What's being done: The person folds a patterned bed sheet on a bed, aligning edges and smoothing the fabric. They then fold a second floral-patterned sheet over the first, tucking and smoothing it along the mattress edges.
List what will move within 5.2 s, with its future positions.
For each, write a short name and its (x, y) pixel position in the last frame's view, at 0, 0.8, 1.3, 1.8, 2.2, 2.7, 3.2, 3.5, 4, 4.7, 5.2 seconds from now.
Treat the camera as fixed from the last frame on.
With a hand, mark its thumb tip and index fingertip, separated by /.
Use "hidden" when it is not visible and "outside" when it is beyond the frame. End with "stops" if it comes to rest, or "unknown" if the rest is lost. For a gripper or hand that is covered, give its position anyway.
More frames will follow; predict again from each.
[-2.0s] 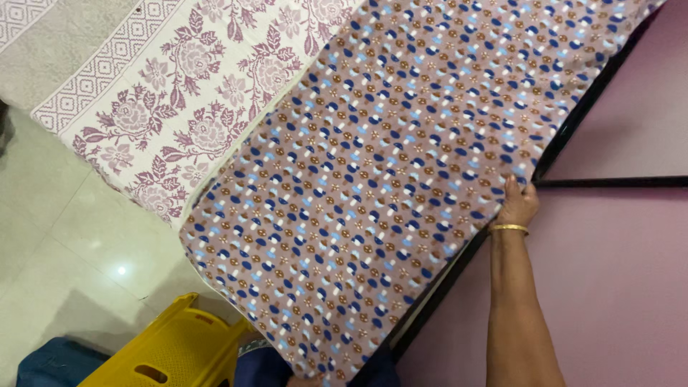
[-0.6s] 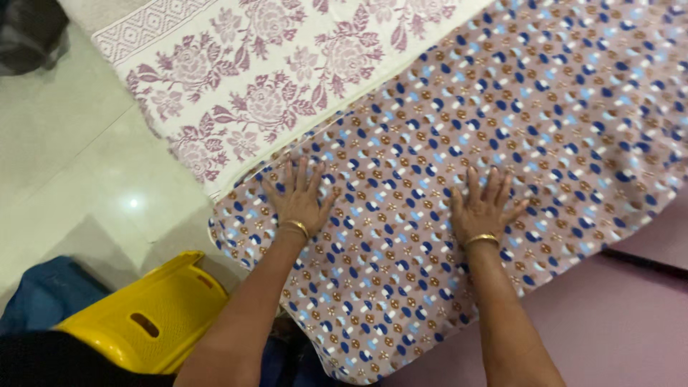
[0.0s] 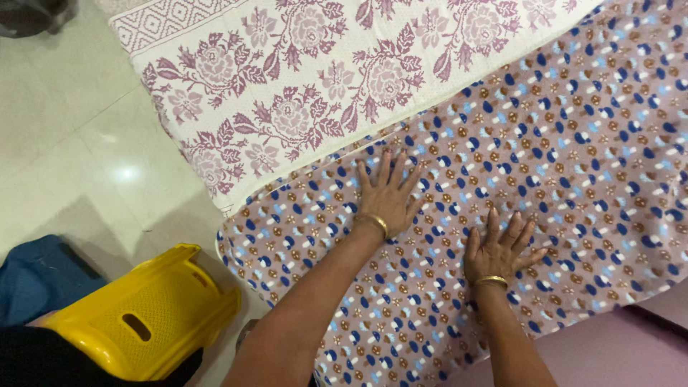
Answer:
mauve blanket with blue and brown pattern: (484, 204) (591, 172) (586, 174) (617, 136) (614, 132) (632, 123) outside outside outside outside outside
left hand: (420, 199)/(420, 164) (443, 175)/(438, 139) (437, 174)/(428, 143) (433, 173)/(426, 141) (435, 173)/(426, 142) (441, 173)/(431, 140) (632, 78)/(621, 48) (628, 74)/(623, 38) (622, 69)/(616, 37) (620, 72)/(612, 38) (612, 75)/(604, 42)
right hand: (474, 232)/(493, 211) (552, 225)/(557, 208) (671, 156)/(681, 139) (651, 91)/(675, 75) (641, 92)/(669, 73) (650, 95)/(681, 73) (678, 84)/outside outside outside outside outside

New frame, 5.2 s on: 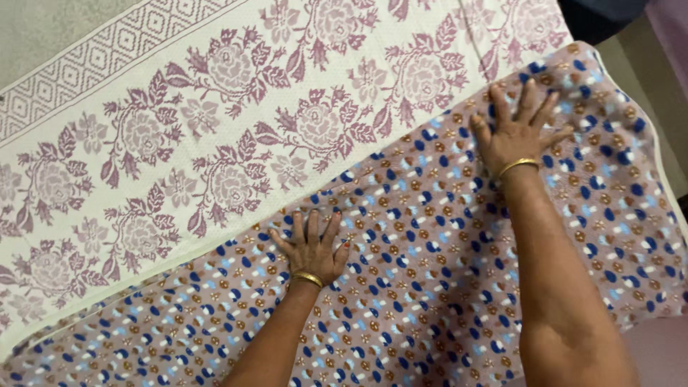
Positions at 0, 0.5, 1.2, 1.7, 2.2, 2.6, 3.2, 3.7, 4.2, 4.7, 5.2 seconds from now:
mauve blanket with blue and brown pattern: (414, 263) (365, 285) (278, 329) (219, 338) (186, 355) (154, 386) (116, 384) (119, 383) outside outside outside
left hand: (344, 248)/(336, 217) (340, 246)/(331, 218) (256, 290)/(247, 258) (136, 309)/(113, 281) (126, 319)/(102, 290) (122, 320)/(97, 291) outside (9, 356)/outside (15, 356)/outside (15, 362)/outside outside
right hand: (472, 118)/(492, 91) (337, 224)/(350, 199) (302, 204)/(318, 178) (294, 207)/(314, 180) (239, 265)/(262, 241) (119, 331)/(142, 301) (122, 328)/(144, 297) (122, 322)/(147, 293) (120, 326)/(141, 298) outside outside

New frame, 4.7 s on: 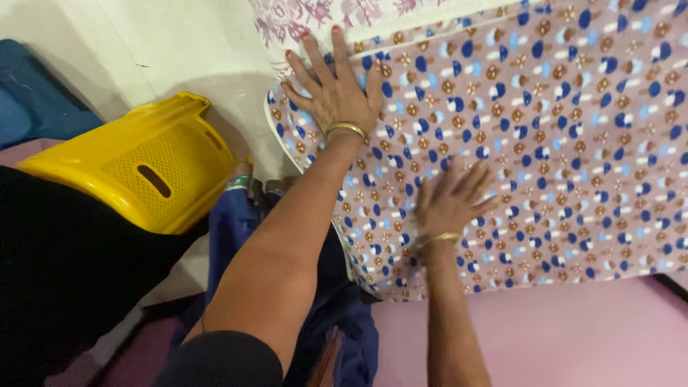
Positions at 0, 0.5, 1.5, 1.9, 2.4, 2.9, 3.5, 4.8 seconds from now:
mauve blanket with blue and brown pattern: (505, 156) (477, 168) (517, 157) (536, 145) (580, 137) (571, 134) (556, 148) (542, 158)
white and purple floral bed sheet: (344, 19) (344, 19) (344, 19) (344, 19) (344, 19) (344, 19) (344, 19) outside
left hand: (375, 70)/(335, 34) (345, 118)/(296, 85) (322, 184)/(269, 161) (383, 226)/(343, 208) (423, 236)/(399, 204) (405, 113)/(395, 64) (318, 38)/(275, 25) (309, 2)/outside
right hand: (432, 175)/(460, 153) (438, 305)/(455, 297) (443, 317)/(449, 312) (608, 277)/(598, 272) (573, 241)/(616, 234) (555, 217)/(589, 205) (542, 200)/(575, 189) (564, 162)/(597, 157)

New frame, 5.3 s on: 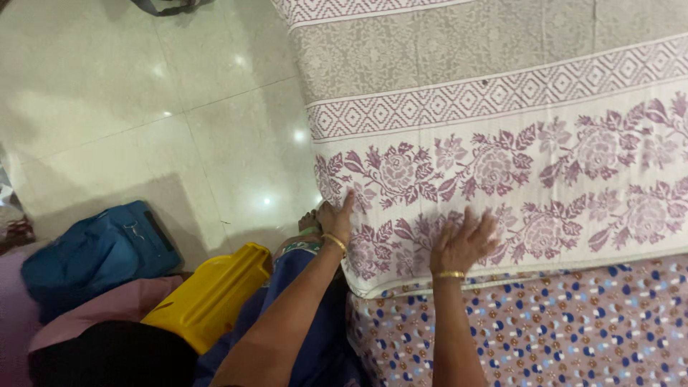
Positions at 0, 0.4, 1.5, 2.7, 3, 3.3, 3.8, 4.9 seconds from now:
white and purple floral bed sheet: (495, 145) (427, 102) (367, 74) outside outside outside outside outside
left hand: (354, 196)/(339, 206) (321, 174)/(329, 179) (326, 150)/(308, 147) (321, 144)/(324, 142) (316, 148)/(320, 143) outside outside outside
right hand: (451, 222)/(469, 209) (409, 158)/(435, 148) (395, 152)/(426, 145) (403, 164)/(430, 153) (386, 110)/(408, 101) outside outside outside

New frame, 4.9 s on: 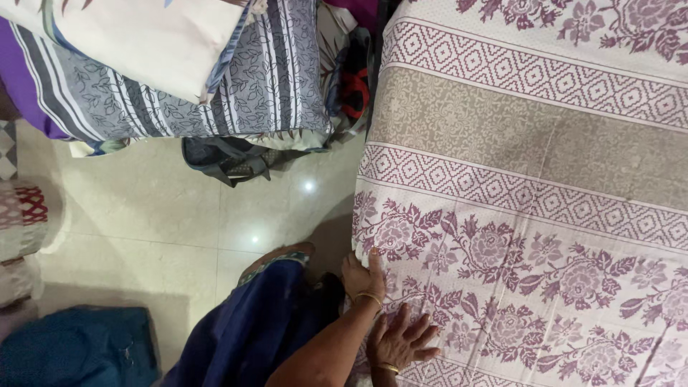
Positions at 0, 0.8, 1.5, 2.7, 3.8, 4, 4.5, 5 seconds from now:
white and purple floral bed sheet: (527, 199) (529, 167) (542, 151) (585, 152) (595, 148) (587, 144) (566, 142) (566, 139)
left hand: (375, 252)/(357, 257) (391, 193)/(373, 183) (419, 77)/(392, 50) (473, 24)/outside (458, 34)/outside (454, 38)/(445, 4) (457, 35)/outside (460, 36)/(451, 6)
right hand: (382, 318)/(407, 308) (452, 166)/(480, 159) (446, 170)/(473, 165) (497, 121)/(525, 109) (615, 34)/(621, 8) (648, 34)/(674, 12) (612, 23)/outside (582, 36)/(602, 17)

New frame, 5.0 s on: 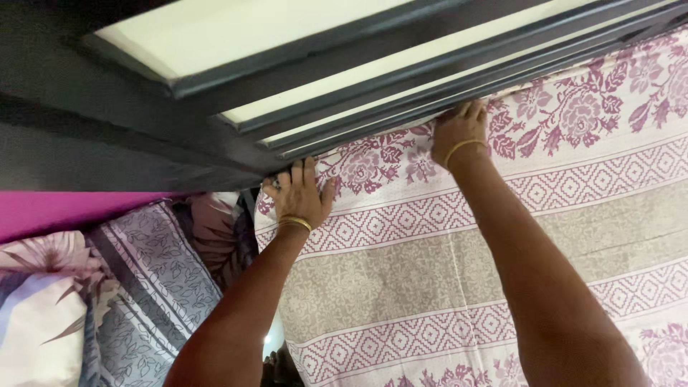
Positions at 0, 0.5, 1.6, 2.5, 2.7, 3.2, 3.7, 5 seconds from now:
white and purple floral bed sheet: (473, 242) (456, 249) (427, 260) (413, 254) (417, 261) (433, 271) (448, 313) (498, 351)
left hand: (331, 184)/(309, 159) (332, 182)/(308, 156) (317, 223)/(272, 184) (313, 206)/(269, 185) (279, 256)/(260, 246) (315, 306)/(299, 289) (323, 307)/(297, 284) (384, 316)/(375, 283)
right hand: (439, 137)/(448, 112) (422, 131)/(443, 101) (384, 153)/(382, 126) (289, 287)/(324, 245) (298, 281)/(328, 243) (320, 270)/(335, 242) (359, 299)/(368, 278) (389, 353)/(407, 333)

